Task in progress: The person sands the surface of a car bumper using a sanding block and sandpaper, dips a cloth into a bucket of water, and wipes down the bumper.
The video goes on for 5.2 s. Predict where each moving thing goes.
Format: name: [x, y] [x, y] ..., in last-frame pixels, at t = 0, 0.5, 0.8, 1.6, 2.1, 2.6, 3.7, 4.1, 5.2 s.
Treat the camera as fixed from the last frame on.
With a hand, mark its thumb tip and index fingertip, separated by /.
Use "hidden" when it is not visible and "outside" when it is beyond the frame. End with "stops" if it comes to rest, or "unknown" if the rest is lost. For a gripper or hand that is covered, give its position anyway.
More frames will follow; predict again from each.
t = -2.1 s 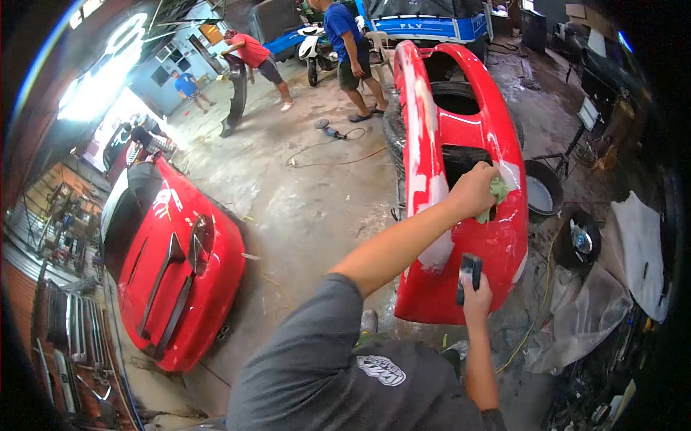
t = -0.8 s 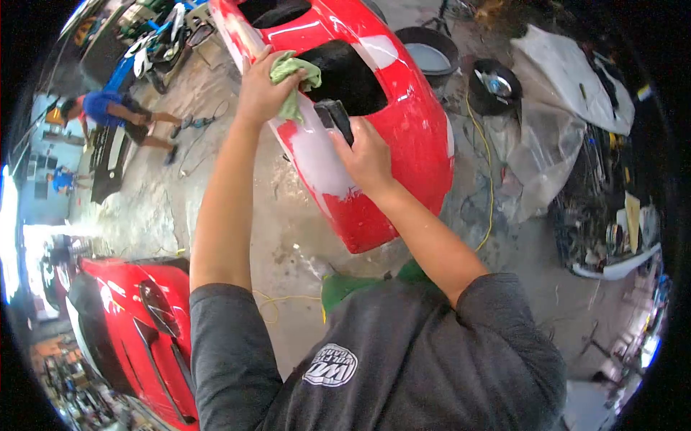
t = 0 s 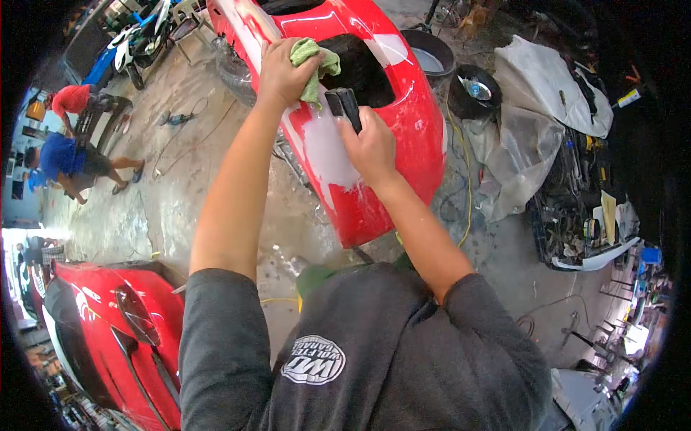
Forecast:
light green cloth: [314, 64] [314, 63] [315, 63] [314, 62] [313, 62] [315, 61] [316, 60] [315, 62] [378, 184]
sanding block wrapped in black sandpaper: [343, 110] [356, 154] [330, 123] [335, 91] [341, 124] [344, 102] [345, 116] [355, 145] [412, 158]
left hand: [322, 57]/[306, 46] [320, 55]/[305, 45] [322, 57]/[307, 47] [318, 55]/[305, 47] [319, 53]/[305, 48] [322, 54]/[306, 50] [320, 54]/[306, 47] [319, 55]/[305, 48] [371, 199]/[375, 191]
right hand: [341, 123]/[353, 121] [352, 169]/[365, 167] [333, 142]/[343, 134] [332, 103]/[345, 100] [338, 135]/[350, 129] [343, 114]/[356, 113] [343, 126]/[355, 122] [351, 148]/[362, 145] [407, 159]/[413, 163]

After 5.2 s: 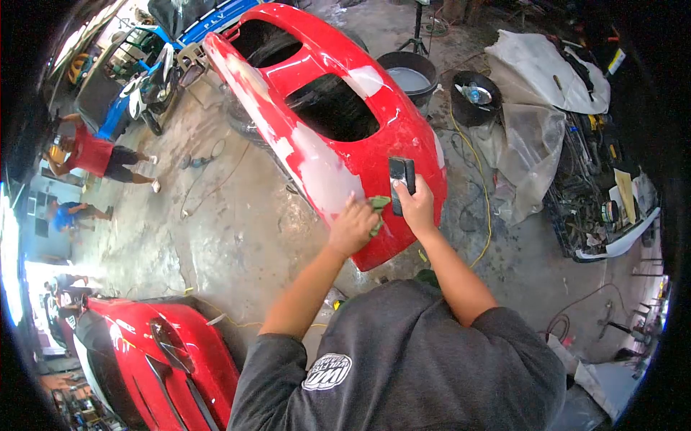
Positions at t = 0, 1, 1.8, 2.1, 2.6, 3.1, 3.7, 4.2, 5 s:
light green cloth: [376, 209] [289, 108] [278, 100] [269, 90] stops
sanding block wrapped in black sandpaper: [402, 181] [316, 123] [322, 135] [303, 109] [311, 127] [331, 151] [297, 108] [316, 135] [322, 132]
left hand: [371, 223]/[374, 216] [291, 106]/[276, 99] [275, 99]/[265, 88] [272, 89]/[259, 84] [273, 91]/[256, 84] [268, 90]/[253, 84] stops
right hand: [396, 182]/[404, 185] [318, 137]/[332, 137] [321, 145]/[335, 143] [303, 122]/[320, 119] [311, 138]/[325, 133] [328, 155]/[341, 151] [297, 117]/[312, 115] [315, 143]/[329, 139] [319, 140]/[333, 137]

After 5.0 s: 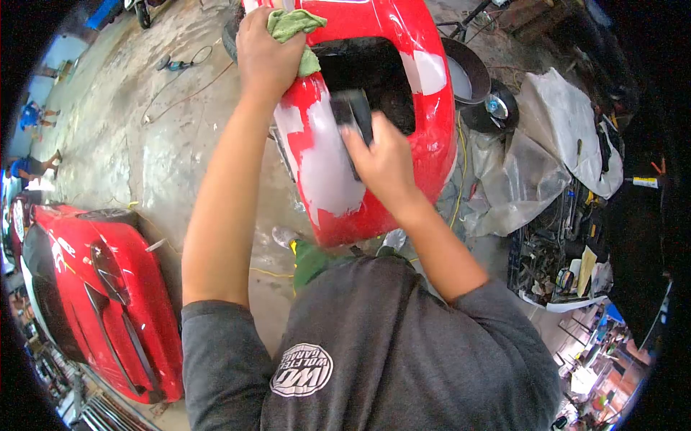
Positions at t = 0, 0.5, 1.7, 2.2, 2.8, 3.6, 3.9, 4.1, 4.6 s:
light green cloth: [296, 30] [295, 31] [294, 32] [291, 31] [296, 32] [365, 196] [367, 226] [360, 244] [342, 228]
sanding block wrapped in black sandpaper: [353, 121] [350, 124] [340, 110] [334, 75] [340, 116] [484, 209] [490, 222] [490, 227] [490, 236]
left hand: [299, 31]/[273, 9] [296, 27]/[282, 15] [294, 30]/[271, 11] [293, 30]/[273, 16] [295, 28]/[284, 8] [360, 208]/[362, 197] [372, 228]/[364, 218] [361, 220]/[334, 216] [343, 188]/[309, 205]
right hand: [346, 132]/[363, 132] [343, 135]/[359, 134] [333, 121]/[353, 123] [327, 95]/[349, 95] [335, 133]/[357, 129] [481, 211]/[483, 208] [487, 223]/[490, 220] [488, 229]/[491, 226] [489, 239]/[492, 234]

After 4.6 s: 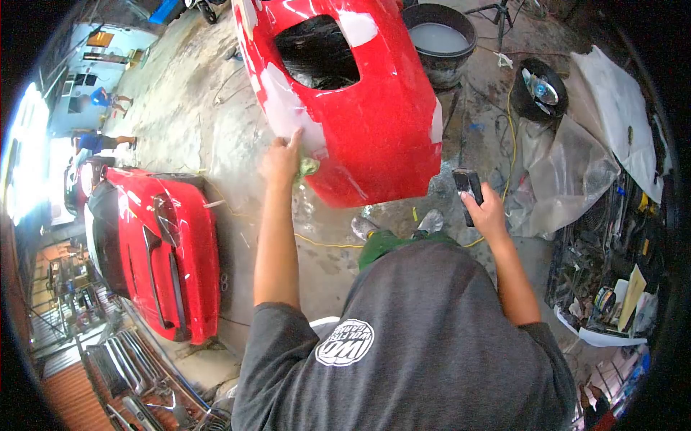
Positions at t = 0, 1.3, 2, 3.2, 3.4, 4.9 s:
light green cloth: [308, 167] [288, 222] [215, 246] [170, 171] [165, 172] [153, 180]
sanding block wrapped in black sandpaper: [469, 192] [327, 193] [207, 209] [160, 144] [147, 153] [154, 160]
left hand: [300, 131]/[285, 148] [274, 211]/[278, 207] [199, 227]/[212, 231] [159, 157]/[174, 158] [154, 155]/[169, 153] [152, 161]/[160, 160]
right hand: [464, 194]/[473, 191] [321, 187]/[324, 187] [211, 195]/[213, 197] [154, 147]/[160, 135] [150, 162]/[145, 145] [148, 167]/[152, 151]

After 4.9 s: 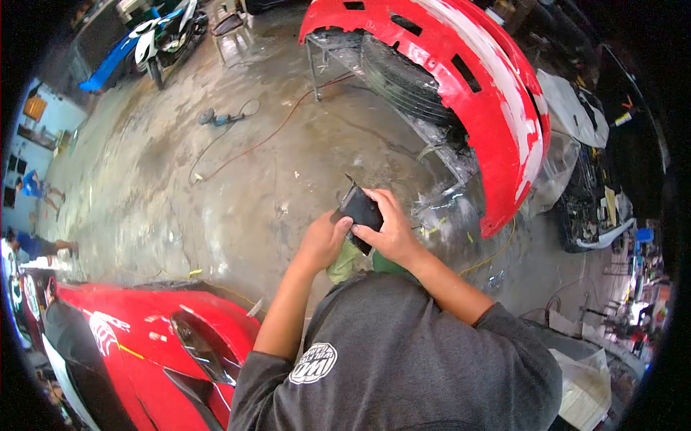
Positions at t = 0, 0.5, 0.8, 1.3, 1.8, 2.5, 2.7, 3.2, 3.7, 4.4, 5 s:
light green cloth: [343, 262] [368, 226] [426, 184] [507, 177] [550, 138] [540, 140] [541, 141] [548, 147] [539, 118] stops
sanding block wrapped in black sandpaper: [360, 213] [402, 190] [461, 166] [529, 164] [545, 168] [540, 165] [541, 170] [540, 174] [544, 143] [550, 134] [539, 178]
left hand: [348, 218]/[345, 219] [384, 187]/[382, 186] [449, 156]/[441, 160] [526, 167]/[511, 165] [532, 135]/[549, 145] [545, 146]/[548, 149] [546, 150]/[550, 156] [556, 156]/[558, 160] [535, 124]/[550, 126] [535, 121]/[544, 123] [536, 118]/[547, 122]
right hand: [357, 230]/[366, 191] [410, 195]/[428, 156] [481, 160]/[468, 148] [523, 179]/[542, 170] [537, 166]/[547, 169] [530, 160]/[541, 168] [531, 168]/[542, 172] [536, 171]/[541, 176] [540, 146]/[543, 146] [545, 139]/[548, 138] [534, 175]/[540, 175]

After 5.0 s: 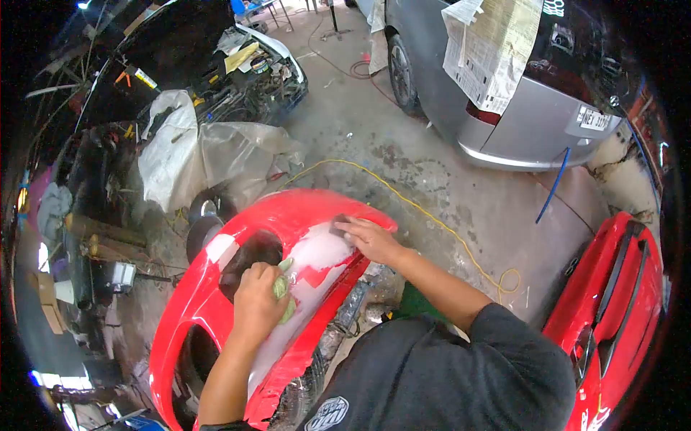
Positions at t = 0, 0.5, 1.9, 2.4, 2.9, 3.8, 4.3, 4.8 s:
light green cloth: [283, 291] [283, 296] [284, 295] [287, 289] [284, 297] [273, 269] [260, 260] [224, 339]
sanding block wrapped in black sandpaper: [341, 227] [296, 262] [309, 248] [338, 225] [339, 228] [318, 239] [320, 242] [306, 254]
left hand: [284, 291]/[278, 275] [283, 294]/[281, 277] [285, 295]/[285, 276] [292, 297]/[284, 276] [296, 319]/[285, 278] [279, 251]/[258, 253] [272, 257]/[248, 253] [208, 332]/[205, 348]
right hand: [345, 238]/[335, 226] [312, 275]/[295, 266] [320, 262]/[307, 250] [343, 236]/[332, 223] [345, 242]/[335, 226] [330, 243]/[304, 236] [333, 242]/[304, 235] [323, 253]/[296, 257]

